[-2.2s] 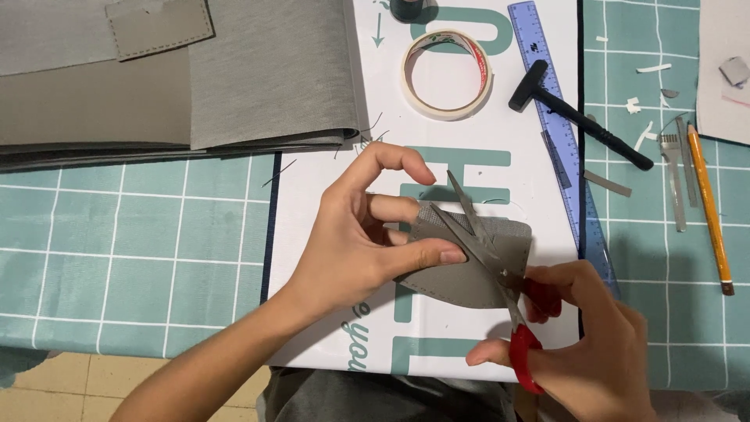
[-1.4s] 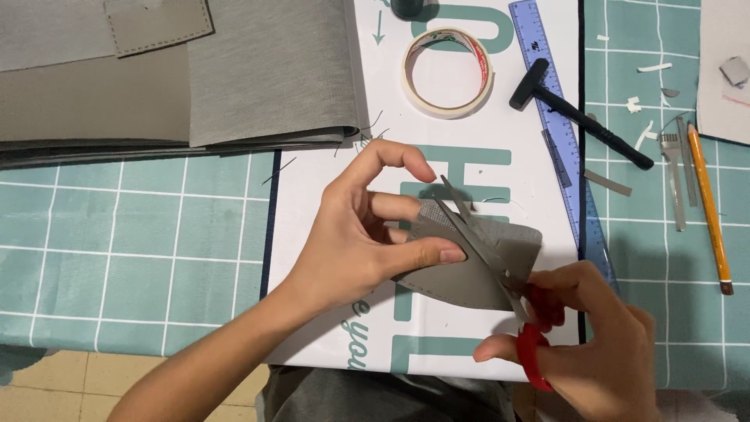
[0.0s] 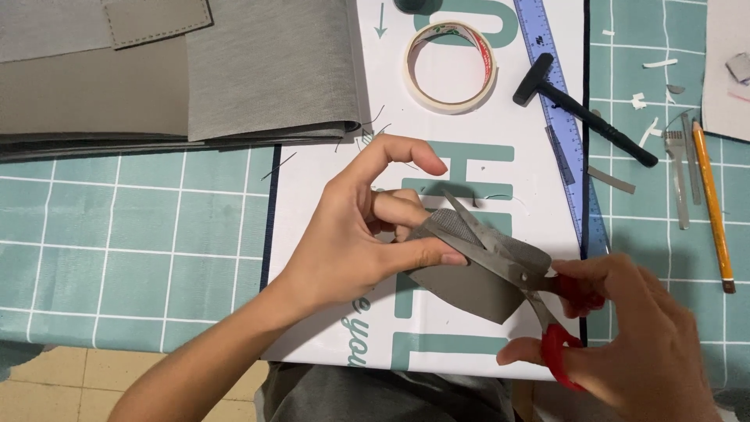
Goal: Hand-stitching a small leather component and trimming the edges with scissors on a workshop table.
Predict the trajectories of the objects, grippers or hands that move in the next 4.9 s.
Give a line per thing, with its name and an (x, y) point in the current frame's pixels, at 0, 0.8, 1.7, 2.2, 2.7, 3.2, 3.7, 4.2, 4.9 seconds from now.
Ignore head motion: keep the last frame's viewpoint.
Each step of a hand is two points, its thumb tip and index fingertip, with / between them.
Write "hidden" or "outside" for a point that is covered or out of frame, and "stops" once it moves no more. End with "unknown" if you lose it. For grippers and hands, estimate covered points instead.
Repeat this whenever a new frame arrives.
gray leather card holder: (478, 265) (479, 261) (466, 238) (469, 237) (469, 221) (454, 231) (469, 207) (428, 168) (448, 198)
red-handled scissors: (525, 281) (522, 282) (574, 241) (601, 173) (611, 160) (617, 166) (617, 172) (520, 283) (512, 286)
left hand: (460, 257)/(438, 177) (457, 251)/(436, 181) (456, 229)/(421, 171) (447, 216)/(439, 178) (433, 185)/(443, 169) (446, 225)/(447, 211) (468, 243)/(457, 181) (432, 201)/(436, 166) (459, 235)/(456, 181)
right hand: (500, 363)/(565, 277) (500, 363)/(563, 282) (539, 288)/(535, 246) (514, 240)/(567, 269) (520, 225)/(539, 191) (524, 221)/(536, 195) (516, 213)/(539, 182) (508, 375)/(502, 292) (505, 376)/(512, 313)

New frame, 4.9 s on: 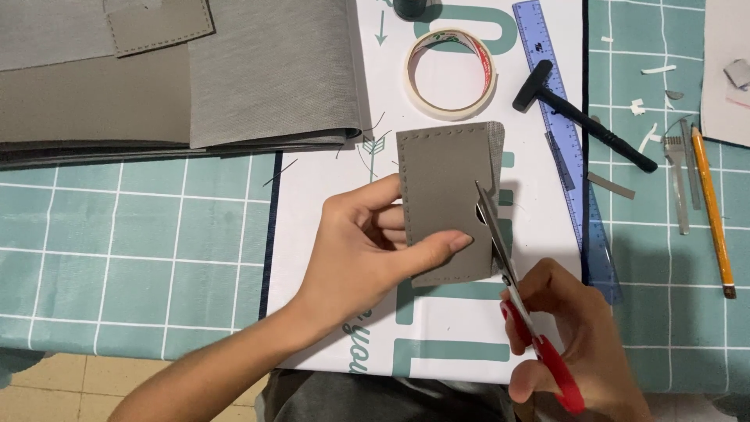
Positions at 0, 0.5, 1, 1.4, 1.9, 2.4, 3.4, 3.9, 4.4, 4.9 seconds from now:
gray leather card holder: (450, 204) (441, 212) (442, 215) (442, 213) (440, 217) (439, 220) (460, 214) (461, 213) (458, 207) (454, 209)
red-handled scissors: (513, 291) (512, 291) (514, 292) (514, 293) (511, 294) (511, 293) (523, 300) (521, 301) (526, 309) (523, 309)
left hand: (460, 241)/(457, 187) (460, 248)/(452, 209) (461, 250)/(454, 219) (462, 252)/(446, 229) (464, 255)/(442, 237) (465, 258)/(422, 252) (459, 250)/(358, 244) (457, 248)/(353, 239) (451, 238)/(359, 239) (451, 240)/(351, 231)
right hand: (508, 381)/(513, 318) (508, 389)/(519, 321) (496, 401)/(523, 326) (515, 386)/(523, 328) (517, 396)/(522, 323) (514, 393)/(525, 325) (519, 390)/(537, 330) (510, 388)/(540, 335) (519, 390)/(531, 336) (538, 402)/(538, 334)

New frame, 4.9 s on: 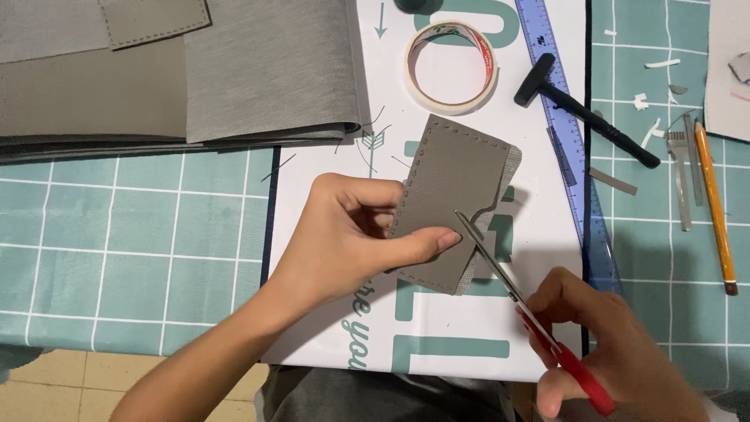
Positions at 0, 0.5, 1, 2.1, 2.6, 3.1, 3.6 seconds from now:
gray leather card holder: (454, 204) (454, 205) (454, 205) (456, 209) (458, 208) (461, 211) (413, 193)
red-handled scissors: (523, 306) (521, 305) (522, 303) (525, 308) (521, 304) (522, 305) (617, 223)
left hand: (451, 236)/(349, 226) (453, 236)/(352, 230) (452, 236)/(350, 230) (454, 245)/(350, 232) (454, 242)/(352, 230) (457, 247)/(355, 241) (442, 213)/(419, 208)
right hand: (537, 399)/(538, 331) (520, 398)/(531, 327) (526, 384)/(529, 324) (510, 382)/(537, 335) (522, 401)/(534, 330) (522, 393)/(533, 322) (563, 283)/(555, 243)

